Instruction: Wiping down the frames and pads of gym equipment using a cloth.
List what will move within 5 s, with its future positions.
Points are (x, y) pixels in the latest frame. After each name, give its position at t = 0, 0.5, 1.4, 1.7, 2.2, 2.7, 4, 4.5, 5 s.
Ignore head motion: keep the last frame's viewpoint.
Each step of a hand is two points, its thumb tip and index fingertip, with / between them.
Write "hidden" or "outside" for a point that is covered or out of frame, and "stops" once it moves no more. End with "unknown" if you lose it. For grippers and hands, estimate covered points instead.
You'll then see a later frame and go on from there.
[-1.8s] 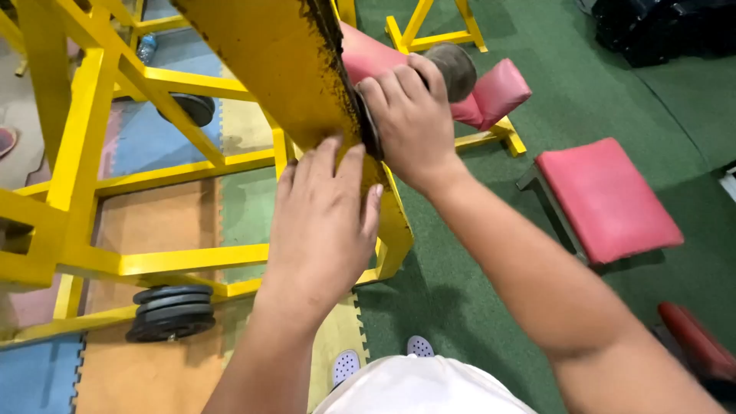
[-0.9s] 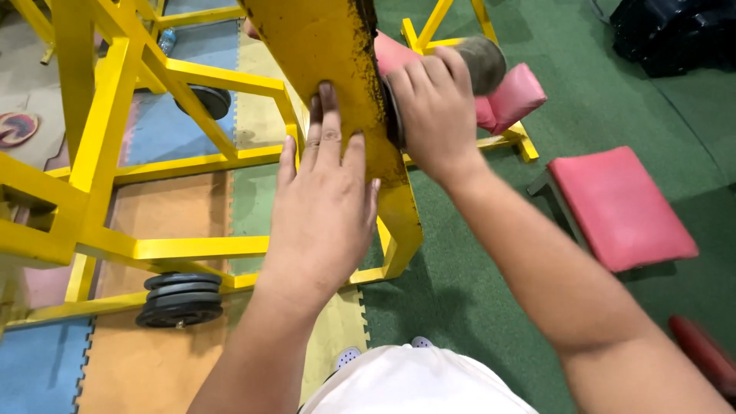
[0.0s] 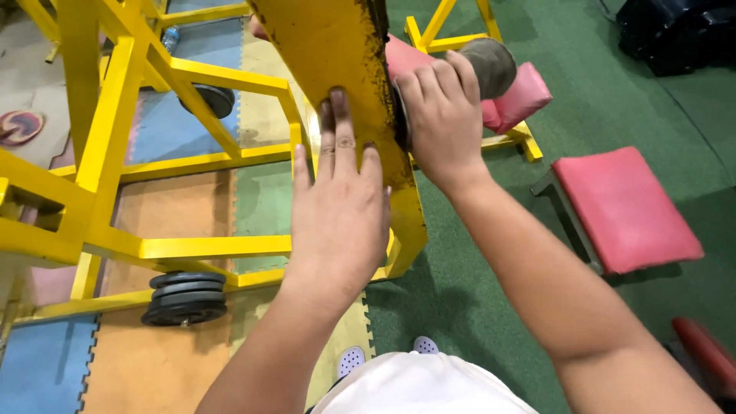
dark gray cleaning cloth: (483, 69) (496, 72) (498, 64) (498, 70) (447, 83) (469, 169) (331, 30) (369, 74) (368, 98)
left hand: (384, 190)/(362, 150) (392, 182)/(375, 169) (389, 183)/(368, 171) (383, 189)/(364, 170) (385, 195)/(366, 180) (381, 188)/(366, 179) (304, 117)/(251, 31) (318, 128)/(285, 44) (311, 134)/(276, 52)
right hand: (402, 96)/(403, 77) (434, 112)/(438, 110) (438, 104)/(442, 105) (426, 102)/(428, 100) (410, 125)/(409, 88) (431, 168)/(451, 117) (279, 59)/outside (329, 127)/(324, 67) (341, 148)/(329, 108)

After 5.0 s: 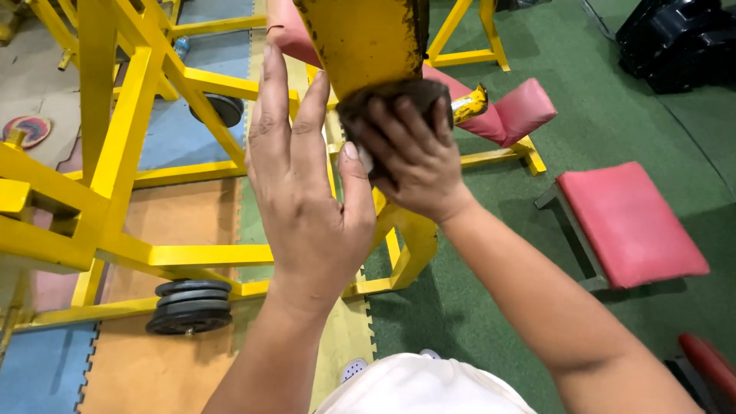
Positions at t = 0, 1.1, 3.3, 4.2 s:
dark gray cleaning cloth: (393, 115) (387, 82) hidden (418, 176)
left hand: (349, 151)/(324, 73) (366, 148)/(312, 59) (393, 120)/(347, 44) (386, 171)/(383, 103)
right hand: (365, 162)/(355, 124) (314, 116)/(311, 64) unknown

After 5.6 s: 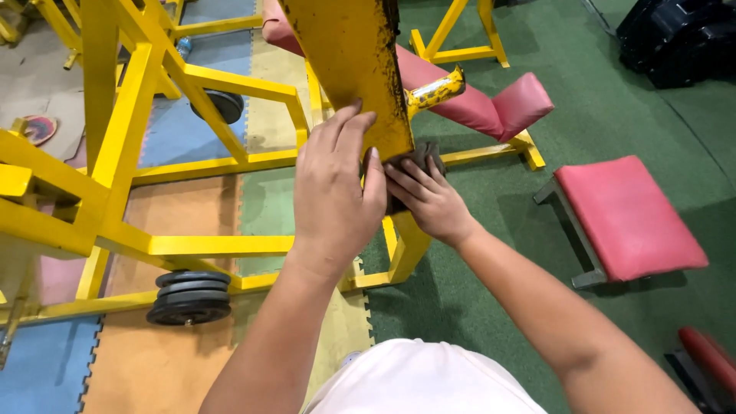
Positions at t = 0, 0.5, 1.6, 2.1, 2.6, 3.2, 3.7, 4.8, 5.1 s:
dark gray cleaning cloth: (414, 170) (396, 69) (417, 160) (414, 156) (409, 148) (415, 152) (416, 155) (417, 153) (416, 178)
left hand: (373, 157)/(369, 117) (369, 139)/(362, 111) (385, 167)/(379, 155) (383, 169)/(380, 150) (380, 165)/(381, 152) (395, 157)/(395, 138) (383, 151)/(395, 136) (387, 154)/(394, 142) (386, 150)/(400, 144)
right hand: (406, 197)/(387, 175) (378, 113)/(414, 47) (407, 186)/(413, 147) (413, 178)/(406, 143) (395, 167)/(395, 139) (409, 175)/(402, 143) (411, 180)/(404, 146) (409, 180)/(404, 145) (410, 190)/(413, 170)

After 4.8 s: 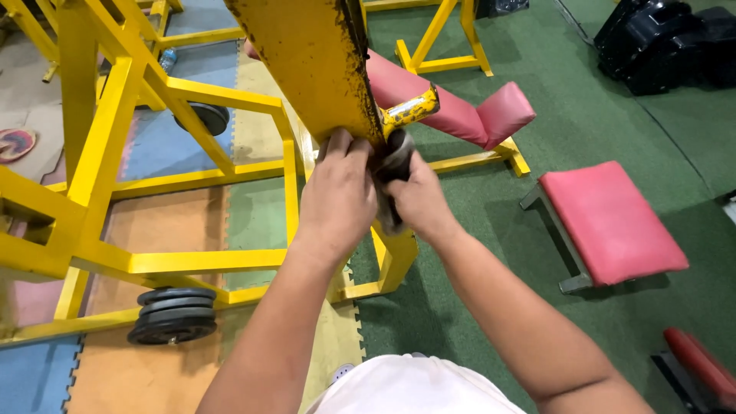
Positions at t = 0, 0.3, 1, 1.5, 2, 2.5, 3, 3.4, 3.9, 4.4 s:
dark gray cleaning cloth: (393, 168) (395, 192) (393, 177) (396, 200) (396, 196) (398, 184) (396, 171) (408, 177) (370, 136) (382, 136)
left hand: (359, 173)/(366, 161) (358, 170)/(372, 163) (362, 171)/(370, 160) (367, 169)/(369, 161) (370, 172)/(368, 162) (372, 175)/(370, 160) (369, 172)/(371, 162) (363, 174)/(367, 166) (323, 187)/(324, 175) (325, 169)/(331, 156)
right hand: (387, 196)/(381, 160) (390, 204)/(392, 183) (388, 197)/(385, 168) (396, 215)/(393, 192) (382, 214)/(395, 182) (388, 204)/(391, 178) (385, 194)/(388, 165) (406, 206)/(395, 171) (348, 165)/(361, 127) (352, 180)/(331, 148)

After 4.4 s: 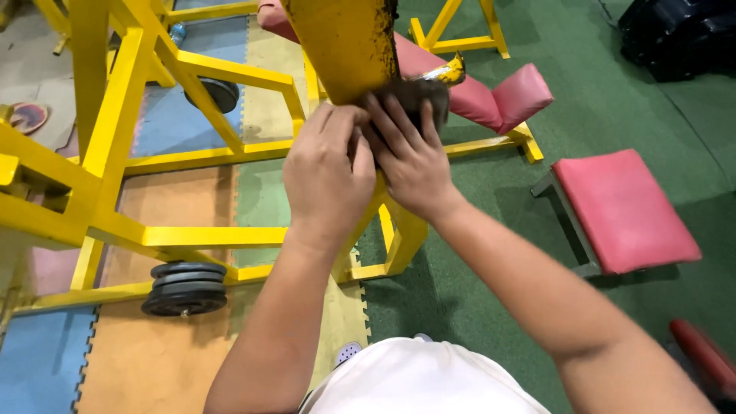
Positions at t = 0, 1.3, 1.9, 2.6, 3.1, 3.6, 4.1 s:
dark gray cleaning cloth: (412, 106) (408, 158) (407, 157) (413, 151) (420, 105) (424, 141) (418, 160)
left hand: (356, 135)/(364, 121) (357, 146)/(365, 136) (358, 160)/(361, 136) (379, 141)/(380, 108) (412, 168)/(390, 88) (392, 156)/(376, 80) (388, 156)/(374, 80)
right hand: (378, 151)/(357, 117) (398, 181)/(372, 165) (389, 176)/(366, 162) (395, 175)/(382, 172) (373, 160)/(367, 126) (402, 176)/(383, 157) (403, 190)/(383, 169)

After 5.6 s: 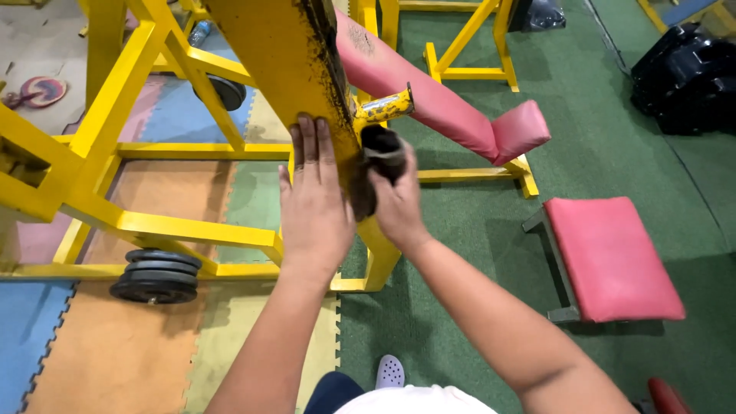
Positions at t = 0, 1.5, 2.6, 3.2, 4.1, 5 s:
dark gray cleaning cloth: (379, 161) (386, 225) (363, 165) (368, 206) (328, 208) (290, 152)
left hand: (338, 188)/(323, 123) (349, 209)/(341, 147) (347, 244)/(355, 203) (348, 239)/(356, 192) (325, 206)/(308, 199) (312, 184)/(291, 159)
right hand: (374, 168)/(386, 131) (383, 229)/(384, 201) (364, 174)/(369, 127) (371, 202)/(373, 181) (381, 210)/(374, 187) (327, 133)/(344, 139)

